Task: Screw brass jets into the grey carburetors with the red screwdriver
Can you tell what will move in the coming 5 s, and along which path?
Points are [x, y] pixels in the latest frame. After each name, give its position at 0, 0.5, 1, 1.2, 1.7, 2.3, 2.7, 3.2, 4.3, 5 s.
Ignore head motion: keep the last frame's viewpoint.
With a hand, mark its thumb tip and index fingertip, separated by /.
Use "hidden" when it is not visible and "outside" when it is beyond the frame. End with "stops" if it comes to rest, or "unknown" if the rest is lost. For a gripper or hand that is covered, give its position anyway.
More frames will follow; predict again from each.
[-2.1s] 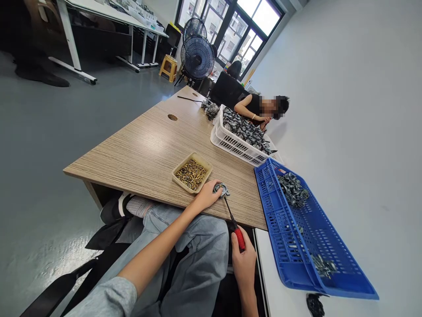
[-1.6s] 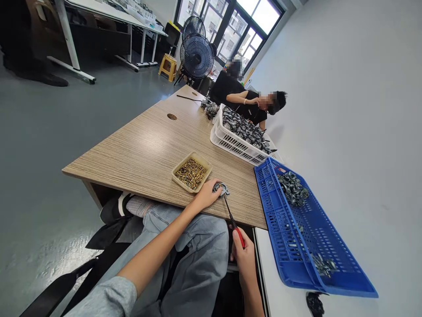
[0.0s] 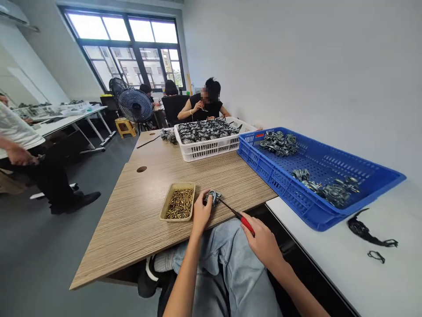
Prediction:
red-handled screwdriver: [239, 217] [239, 217] [239, 215] [240, 214] [239, 219] [249, 226] [248, 227] [238, 223] [237, 224] [237, 219]
left hand: [211, 195]/[211, 190] [211, 195]/[211, 191] [212, 195]/[212, 190] [212, 195]/[211, 190] [211, 195]/[211, 190] [214, 195]/[210, 190] [219, 199]/[208, 192] [216, 203]/[213, 188] stops
right hand: [244, 224]/[239, 213] [243, 225]/[238, 214] [239, 220]/[239, 227] [237, 216]/[241, 225] [243, 216]/[237, 220] [256, 226]/[249, 230] [256, 230]/[249, 235] [242, 220]/[236, 233] [239, 220]/[237, 231] [236, 221]/[239, 227]

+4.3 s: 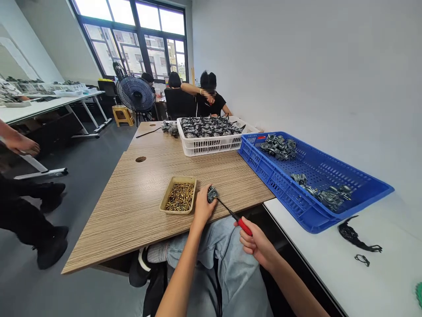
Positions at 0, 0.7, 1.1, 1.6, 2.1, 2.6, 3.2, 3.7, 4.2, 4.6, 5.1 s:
left hand: [214, 198]/[213, 184] [215, 199]/[213, 185] [215, 199]/[213, 185] [215, 199]/[213, 185] [215, 198]/[213, 184] [215, 199]/[214, 185] [217, 195]/[212, 184] [210, 189]/[210, 188] stops
right hand: [241, 217]/[237, 227] [237, 217]/[239, 224] [238, 217]/[239, 223] [237, 220]/[237, 218] [238, 215]/[236, 223] [237, 221]/[231, 228] [243, 221]/[238, 229] [243, 222]/[239, 229] [239, 224]/[232, 231] [237, 224]/[230, 232] [240, 224]/[233, 232]

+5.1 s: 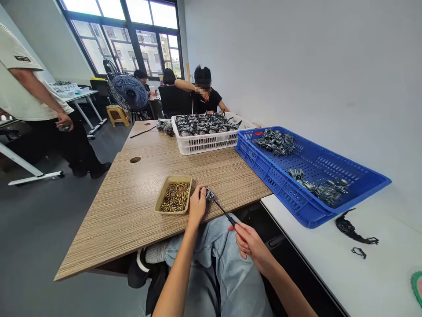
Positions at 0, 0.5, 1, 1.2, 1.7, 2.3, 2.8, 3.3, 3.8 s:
red-handled screwdriver: [232, 221] [232, 216] [229, 208] [230, 213] [236, 221] [233, 221] [231, 220] [232, 201] [213, 186]
left hand: [205, 187]/[208, 187] [204, 187]/[208, 187] [212, 191]/[207, 185] [211, 190]/[207, 185] [209, 190]/[210, 185] [210, 190]/[212, 188] [209, 190]/[210, 189] [211, 191]/[211, 188] [206, 188]/[210, 186]
right hand: [235, 223]/[228, 231] [234, 221]/[228, 225] [224, 213]/[223, 213] [229, 217]/[225, 218] [239, 221]/[230, 229] [235, 220]/[228, 230] [233, 221]/[225, 229] [230, 209]/[229, 208] [207, 200]/[214, 193]

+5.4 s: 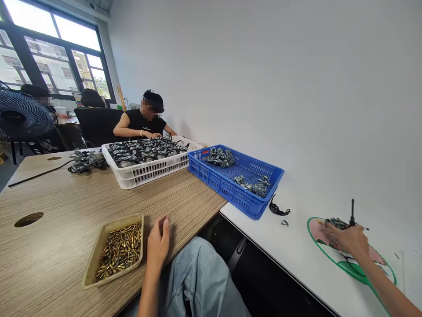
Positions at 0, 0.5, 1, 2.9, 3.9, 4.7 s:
red-handled screwdriver: hidden [367, 225] [270, 162] hidden hidden [181, 210]
grey carburetor: hidden hidden hidden [219, 161] [203, 168] [173, 221]

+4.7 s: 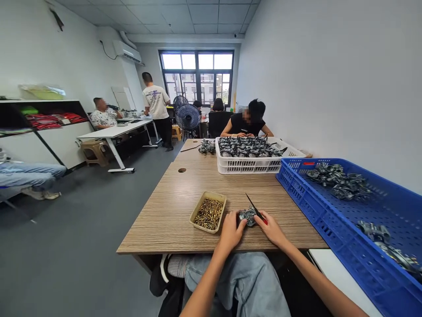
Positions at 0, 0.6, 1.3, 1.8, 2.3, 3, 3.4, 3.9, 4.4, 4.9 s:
left hand: [244, 220]/[241, 212] [247, 222]/[244, 210] [246, 221]/[243, 207] [244, 225]/[245, 210] [235, 223]/[243, 211] [198, 202]/[205, 202] [199, 207]/[204, 205] [200, 205]/[203, 205] [200, 205]/[202, 207] [204, 199]/[207, 197]
right hand: [253, 215]/[251, 216] [256, 220]/[253, 210] [257, 221]/[255, 209] [255, 227]/[255, 210] [254, 224]/[253, 211] stops

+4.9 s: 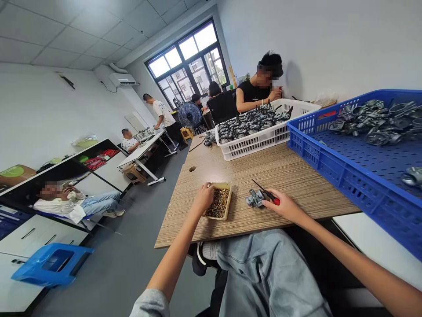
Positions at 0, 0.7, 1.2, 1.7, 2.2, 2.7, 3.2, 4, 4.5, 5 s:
left hand: [212, 191]/[215, 188] [214, 189]/[215, 189] [211, 190]/[212, 191] [208, 182]/[208, 186] [207, 180]/[206, 184] [215, 189]/[215, 190] [221, 195]/[224, 197] [219, 192]/[219, 192] [218, 192]/[220, 193] [218, 210]/[220, 216]

